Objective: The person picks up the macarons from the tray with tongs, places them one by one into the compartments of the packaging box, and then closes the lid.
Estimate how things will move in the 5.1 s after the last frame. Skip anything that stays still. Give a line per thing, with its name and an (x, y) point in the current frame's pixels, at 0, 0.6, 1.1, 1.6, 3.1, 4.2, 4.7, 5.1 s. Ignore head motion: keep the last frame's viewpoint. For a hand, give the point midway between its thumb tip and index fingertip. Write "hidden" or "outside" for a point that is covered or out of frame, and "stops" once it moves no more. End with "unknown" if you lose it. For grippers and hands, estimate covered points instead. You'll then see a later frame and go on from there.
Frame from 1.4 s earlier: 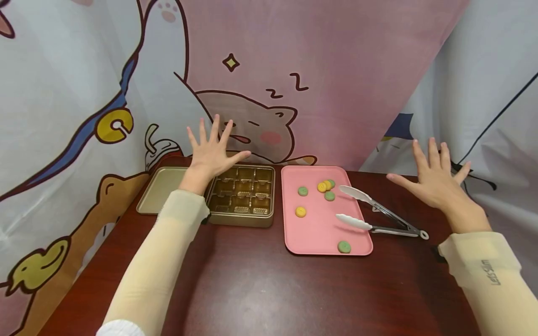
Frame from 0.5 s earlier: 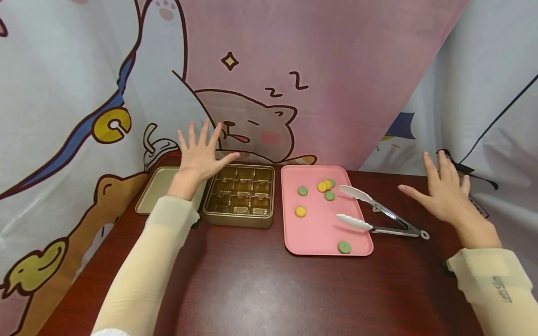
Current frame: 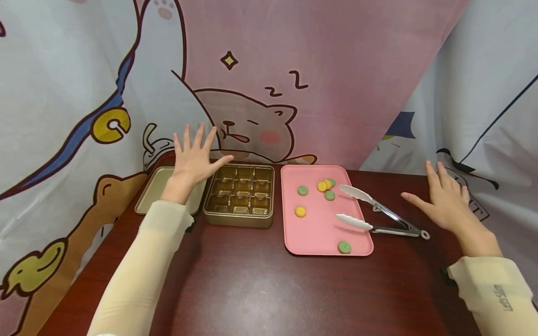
metal tongs with white tips: (382, 217) (382, 217) (382, 217) (382, 217) (381, 217) (374, 213) (360, 213) (351, 217)
left hand: (229, 140) (225, 147) (220, 154) (220, 166) (218, 200) stops
right hand: (423, 176) (422, 187) (415, 196) (406, 207) (389, 219) (384, 215) (371, 218) (360, 220)

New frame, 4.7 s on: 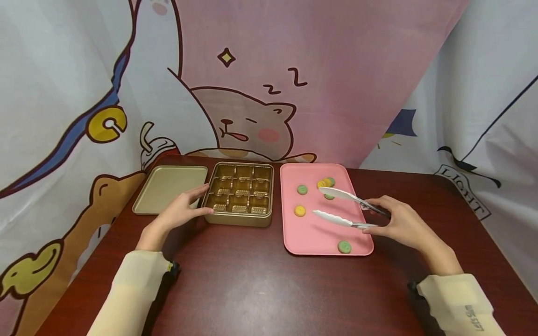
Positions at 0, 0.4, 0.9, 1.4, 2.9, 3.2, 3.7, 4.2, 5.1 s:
metal tongs with white tips: (360, 213) (351, 217) (341, 217) (340, 217) (307, 208) (305, 207) (304, 206) (310, 203) (329, 198)
yellow macaron: (300, 211) (300, 211) (300, 211) (299, 209) (267, 202) (264, 202) (262, 202) (259, 211) (259, 211)
right hand: (371, 218) (360, 220) (352, 221) (351, 221) (319, 213) (317, 213) (315, 212) (321, 207) (340, 202)

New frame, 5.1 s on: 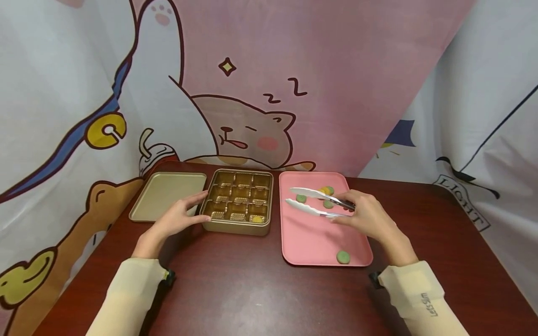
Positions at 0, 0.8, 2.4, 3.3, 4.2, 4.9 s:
metal tongs with white tips: (329, 206) (336, 206) (333, 209) (329, 207) (304, 200) (299, 200)
green macaron: (301, 198) (301, 198) (300, 198) (292, 197) (267, 192) (263, 193)
right hand: (340, 211) (346, 211) (345, 212) (338, 211) (313, 205) (307, 205)

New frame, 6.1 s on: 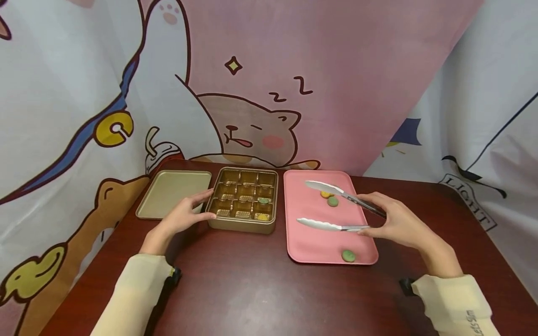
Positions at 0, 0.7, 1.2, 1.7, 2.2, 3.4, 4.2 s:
metal tongs with white tips: (351, 213) (392, 240) (406, 255) (396, 252) (389, 249) (383, 246) (376, 230)
green macaron: (348, 256) (348, 256) (348, 256) (347, 253) (342, 247) (338, 238) (332, 218)
right hand: (361, 216) (404, 241) (421, 256) (414, 255) (403, 252) (399, 250) (394, 233)

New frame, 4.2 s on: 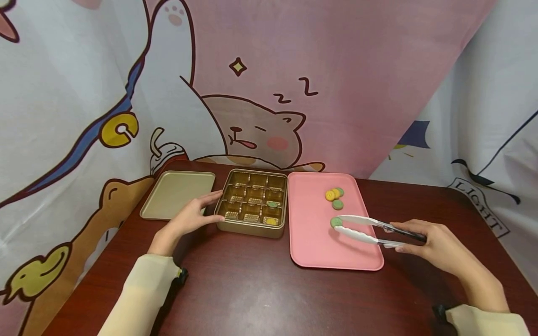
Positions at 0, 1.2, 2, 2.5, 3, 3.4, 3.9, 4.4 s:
metal tongs with white tips: (382, 234) (361, 209) (332, 195) (320, 191) (314, 189) (315, 188) (326, 187) (345, 191)
green macaron: (336, 222) (318, 196) (293, 183) (284, 179) (280, 180) (275, 190) stops
right hand: (400, 238) (377, 213) (349, 198) (336, 194) (330, 192) (330, 191) (343, 190) (361, 194)

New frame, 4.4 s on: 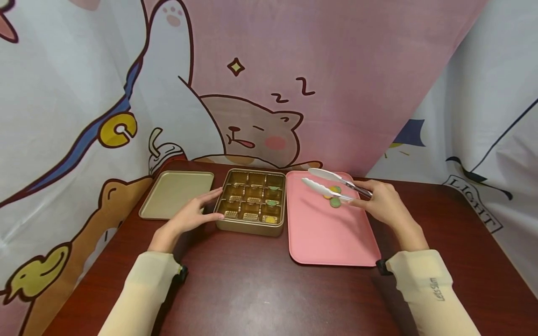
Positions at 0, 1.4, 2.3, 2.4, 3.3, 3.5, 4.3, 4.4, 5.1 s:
metal tongs with white tips: (342, 189) (368, 207) (371, 214) (371, 214) (372, 215) (371, 215) (370, 210) (370, 210) (361, 206)
green macaron: (335, 203) (335, 203) (335, 203) (335, 203) (336, 201) (336, 201) (333, 196) (333, 196) (324, 192)
right hand: (358, 192) (384, 211) (387, 219) (387, 220) (388, 221) (387, 221) (387, 217) (386, 216) (378, 211)

